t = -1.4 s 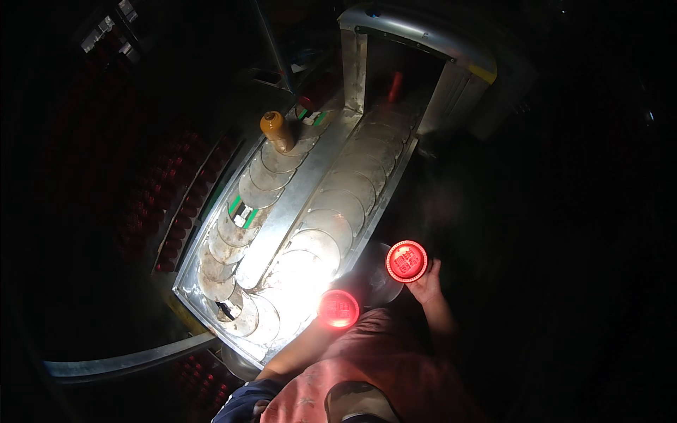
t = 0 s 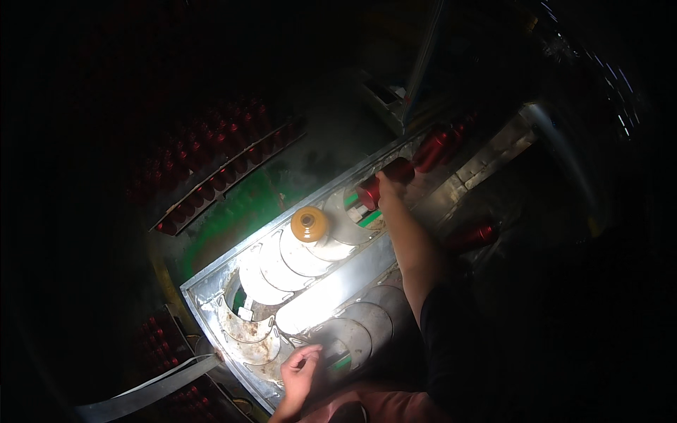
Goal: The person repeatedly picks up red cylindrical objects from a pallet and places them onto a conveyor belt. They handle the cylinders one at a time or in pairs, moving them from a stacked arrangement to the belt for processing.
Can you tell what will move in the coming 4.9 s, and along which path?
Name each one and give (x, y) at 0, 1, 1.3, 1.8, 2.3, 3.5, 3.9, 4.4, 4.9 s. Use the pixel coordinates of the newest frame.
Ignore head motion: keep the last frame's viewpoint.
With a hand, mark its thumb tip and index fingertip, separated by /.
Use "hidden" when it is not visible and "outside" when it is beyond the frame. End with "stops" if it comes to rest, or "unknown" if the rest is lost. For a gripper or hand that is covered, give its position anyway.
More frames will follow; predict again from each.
red metallic bottle: (385, 182) (390, 330) (432, 281) (482, 248) (497, 225) (536, 207) (543, 189) (557, 193) (556, 180)
left hand: (317, 355)/(319, 347) (404, 366)/(373, 300) (429, 336)/(381, 255) (414, 297)/(460, 300) (465, 286)/(472, 269) (508, 265)/(489, 217) (513, 247)/(497, 221) (542, 233)/(529, 222) (562, 210)/(528, 190)
right hand: (376, 175)/(391, 182) (375, 337)/(395, 291) (417, 323)/(419, 258) (527, 236)/(470, 200) (533, 208)/(484, 194) (541, 242)/(559, 170) (574, 214)/(560, 153) (581, 171)/(546, 138) (576, 155)/(546, 142)

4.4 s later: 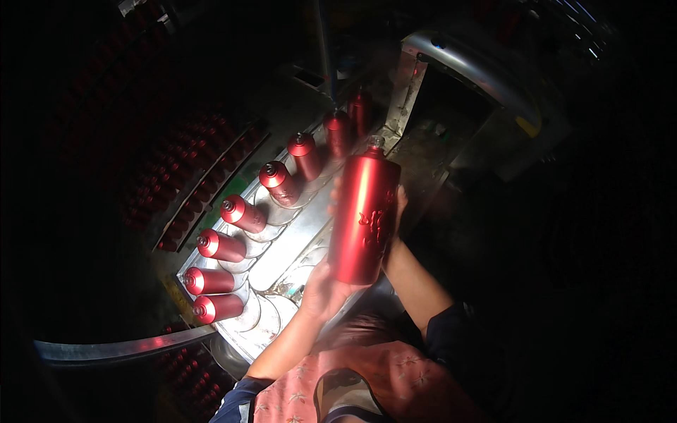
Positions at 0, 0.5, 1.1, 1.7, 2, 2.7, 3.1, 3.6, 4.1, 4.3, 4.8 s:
red metallic bottle: (364, 217) (363, 205) (378, 193) (384, 197) (385, 187) (410, 195) (404, 192) (397, 194) (402, 177) (408, 173) (421, 168)
left hand: (324, 264)/(350, 240) (328, 251)/(340, 218) (367, 256)/(343, 208) (377, 243)/(357, 196) (374, 236)/(342, 188) (364, 249)/(379, 220) (391, 264)/(354, 211) (389, 256)/(338, 209) (405, 236)/(354, 179) (409, 233)/(361, 173) (397, 238)/(381, 183)
right hand: (404, 182)/(350, 170) (403, 164)/(366, 164) (429, 168)/(383, 136) (414, 231)/(389, 169) (421, 214)/(395, 157) (471, 143)/(442, 135) (459, 132)/(422, 126) (453, 129)/(421, 121) (449, 132)/(429, 126) (451, 130)/(427, 123) (474, 105)/(443, 102)

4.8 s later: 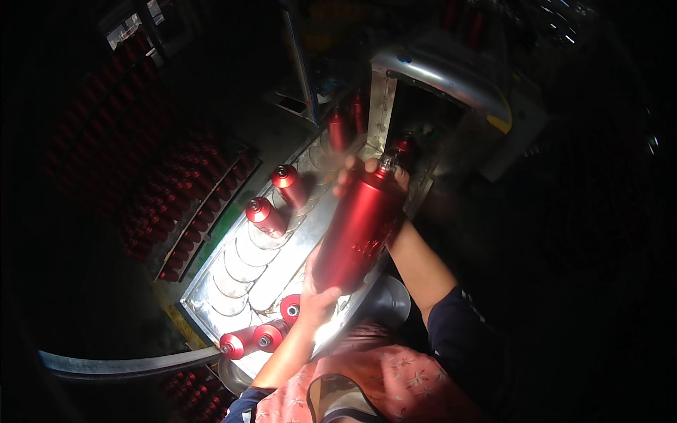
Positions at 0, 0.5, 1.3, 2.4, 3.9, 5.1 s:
red metallic bottle: (359, 231) (349, 220) (348, 220) (314, 241) (334, 268) (312, 253)
left hand: (342, 290)/(333, 242) (354, 275)/(309, 238) (345, 274)/(299, 191) (270, 231)/(291, 206) (268, 282)/(316, 264) (327, 314)/(278, 278)
right hand: (404, 166)/(372, 172) (395, 161)/(362, 158) (333, 258)/(351, 179) (309, 269)/(312, 207) (368, 260)/(323, 205) (330, 264)/(318, 234)

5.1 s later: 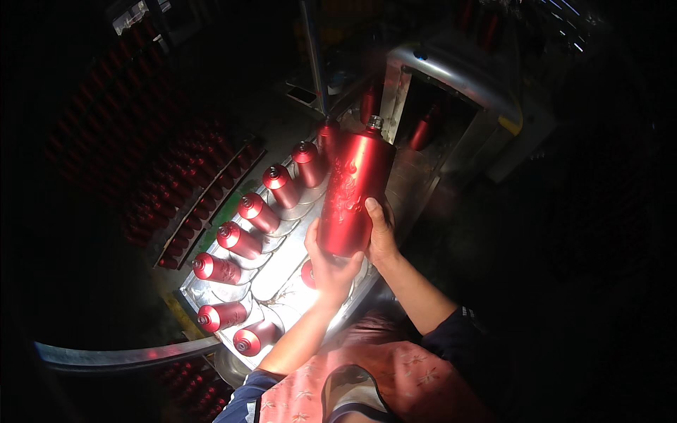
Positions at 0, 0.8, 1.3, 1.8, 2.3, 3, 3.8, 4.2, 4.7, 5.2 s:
red metallic bottle: (354, 194) (365, 196) (365, 200) (374, 203) (378, 210) (395, 218) (394, 205) (401, 175) (392, 170) (389, 158)
left hand: (364, 252)/(319, 221) (378, 258)/(323, 230) (368, 263)/(338, 231) (381, 270)/(340, 232) (386, 276)/(350, 239) (376, 282)/(344, 253) (427, 291)/(425, 286) (384, 264)/(367, 287) (312, 167)/(333, 190) (323, 147)/(343, 167)
right hand: (374, 194)/(357, 183) (398, 190)/(371, 183) (405, 186)/(373, 178) (414, 191)/(374, 185) (414, 200)/(378, 191) (437, 192)/(394, 183) (421, 174)/(376, 182) (417, 147)/(381, 140) (399, 147)/(365, 141) (388, 135)/(364, 130)

